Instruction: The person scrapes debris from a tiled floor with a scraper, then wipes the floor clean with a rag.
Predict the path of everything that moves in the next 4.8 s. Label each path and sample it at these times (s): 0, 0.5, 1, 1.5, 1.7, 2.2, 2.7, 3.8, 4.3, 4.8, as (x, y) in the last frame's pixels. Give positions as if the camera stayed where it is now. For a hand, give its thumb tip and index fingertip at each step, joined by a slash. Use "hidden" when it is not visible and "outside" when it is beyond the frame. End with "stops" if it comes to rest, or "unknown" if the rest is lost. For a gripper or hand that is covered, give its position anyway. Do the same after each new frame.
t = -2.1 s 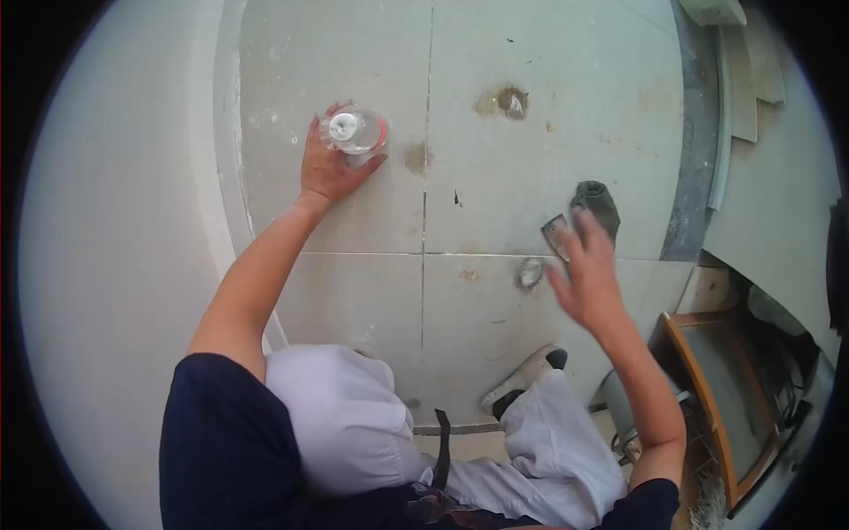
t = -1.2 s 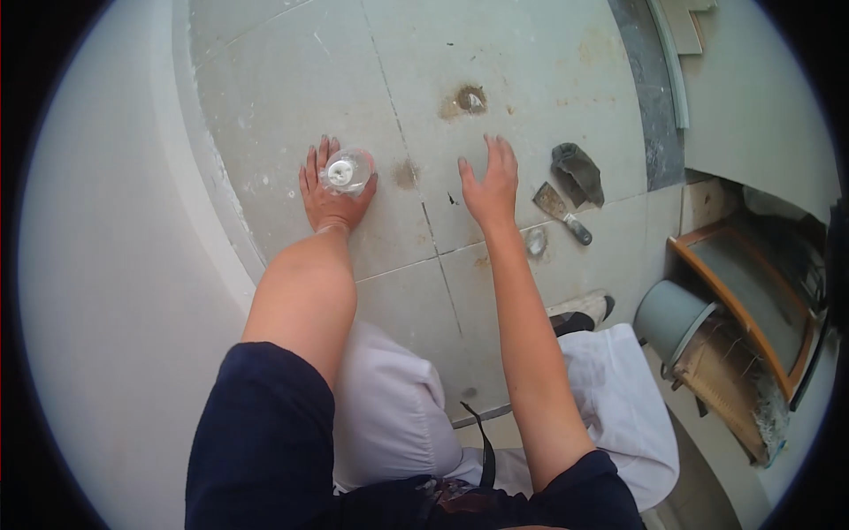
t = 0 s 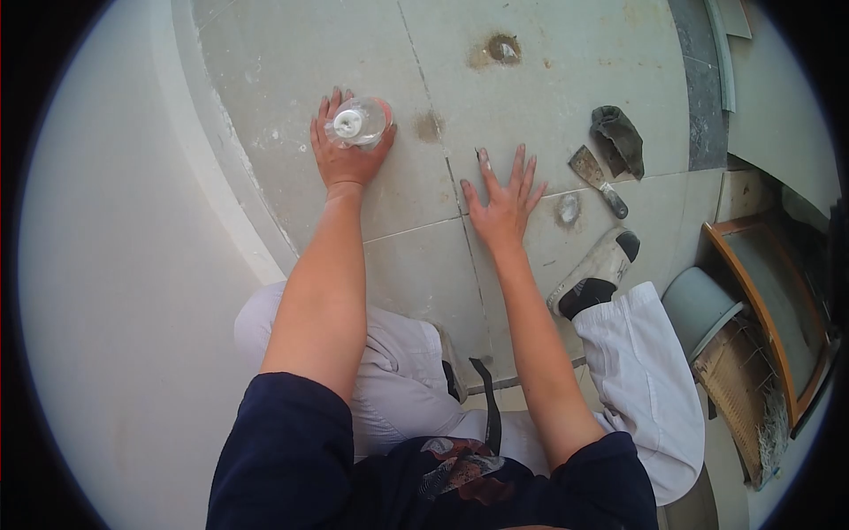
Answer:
left hand: (392, 128)/(352, 94) (390, 127)/(351, 93) (389, 127)/(351, 93) (389, 130)/(350, 107) (394, 161)/(332, 146) (384, 163)/(329, 156) (383, 167)/(335, 158) stops

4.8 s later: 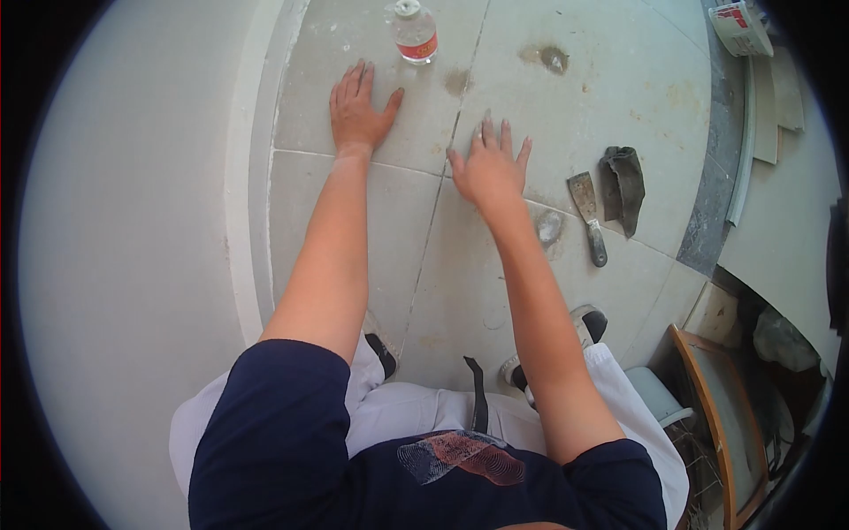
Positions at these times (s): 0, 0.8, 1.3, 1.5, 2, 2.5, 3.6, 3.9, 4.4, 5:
metal scraper with black handle: (589, 217) (589, 217) (589, 217) (589, 217) (589, 217) (588, 212) (500, 167) stops
right hand: (457, 157)/(480, 130) (482, 153)/(505, 125) (466, 157)/(487, 132) (470, 148)/(493, 127) (481, 160)/(501, 133) (579, 224)/(598, 219) (496, 174)/(499, 156) stops

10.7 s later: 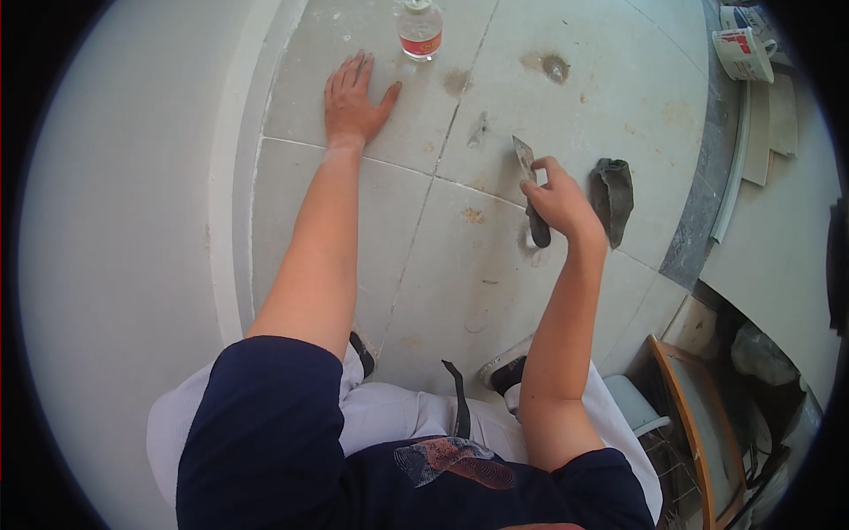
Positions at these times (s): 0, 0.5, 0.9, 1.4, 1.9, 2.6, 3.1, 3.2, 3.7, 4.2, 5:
metal scraper with black handle: (532, 189) (563, 222) stops
dark gray rag: (612, 199) (612, 199) (608, 188) (612, 196) (612, 162) (498, 129) (554, 118) (490, 130) (488, 121) (620, 104) (616, 72)
right hand: (526, 189)/(534, 179) (556, 245)/(566, 242) (589, 180)/(625, 169) (595, 176)/(623, 176) (627, 130)/(628, 136) (445, 148)/(459, 114) (508, 117)/(522, 92) (470, 149)/(470, 120) (470, 139)/(464, 110) (580, 98)/(589, 79) (573, 57)/(590, 44)

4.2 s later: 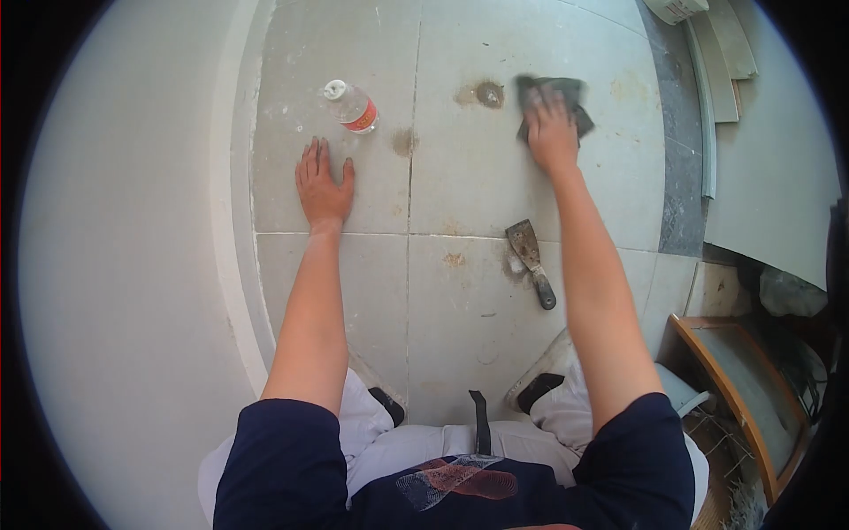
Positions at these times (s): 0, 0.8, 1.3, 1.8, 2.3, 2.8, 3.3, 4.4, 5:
clear plastic bottle with red label: (352, 107) (352, 107) (352, 107) (352, 107) (352, 107) (352, 107) (352, 107) (352, 107) (328, 172)
dark gray rag: (553, 109) (541, 80) (522, 70) (521, 47) (507, 73) (482, 81) (509, 33) (430, 212) (452, 236)
right hand: (520, 114)/(525, 91) (502, 77)/(514, 56) (502, 66)/(509, 47) (497, 55)/(495, 38) (497, 82)/(493, 60) (477, 93)/(465, 73) (477, 36)/(478, 18) (437, 195)/(435, 185) (444, 216)/(447, 206)

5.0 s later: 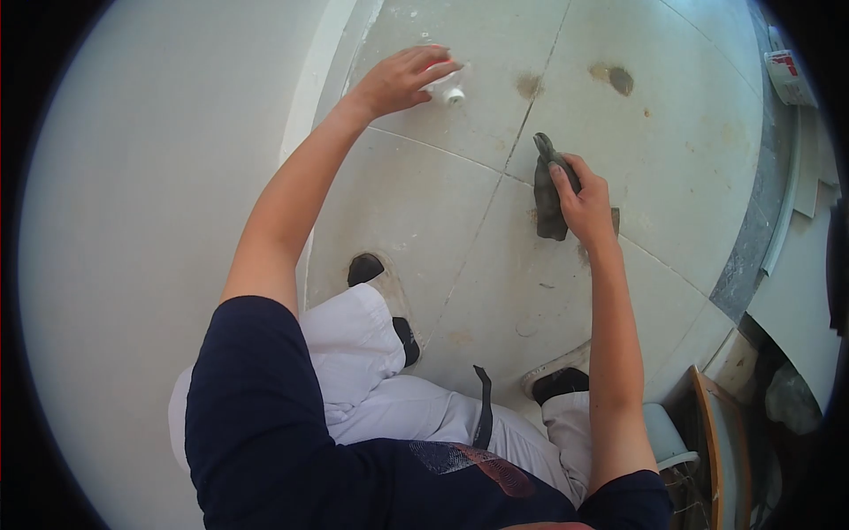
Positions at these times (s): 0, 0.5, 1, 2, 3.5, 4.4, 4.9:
clear plastic bottle with red label: (446, 79) (440, 92) (428, 66) (407, 42) (422, 56) stops
dark gray rag: (553, 189) (560, 173) (558, 177) (478, 240) (463, 249) (466, 246) (457, 233)
left hand: (429, 87)/(461, 64) (427, 98)/(462, 100) (417, 83)/(445, 56) (434, 69)/(391, 44) (448, 80)/(408, 46) stops
right hand: (555, 166)/(557, 159) (563, 149)/(567, 145) (562, 154)/(566, 149) (463, 206)/(472, 149) (445, 220)/(456, 160) (456, 202)/(471, 143) (448, 196)/(475, 139)

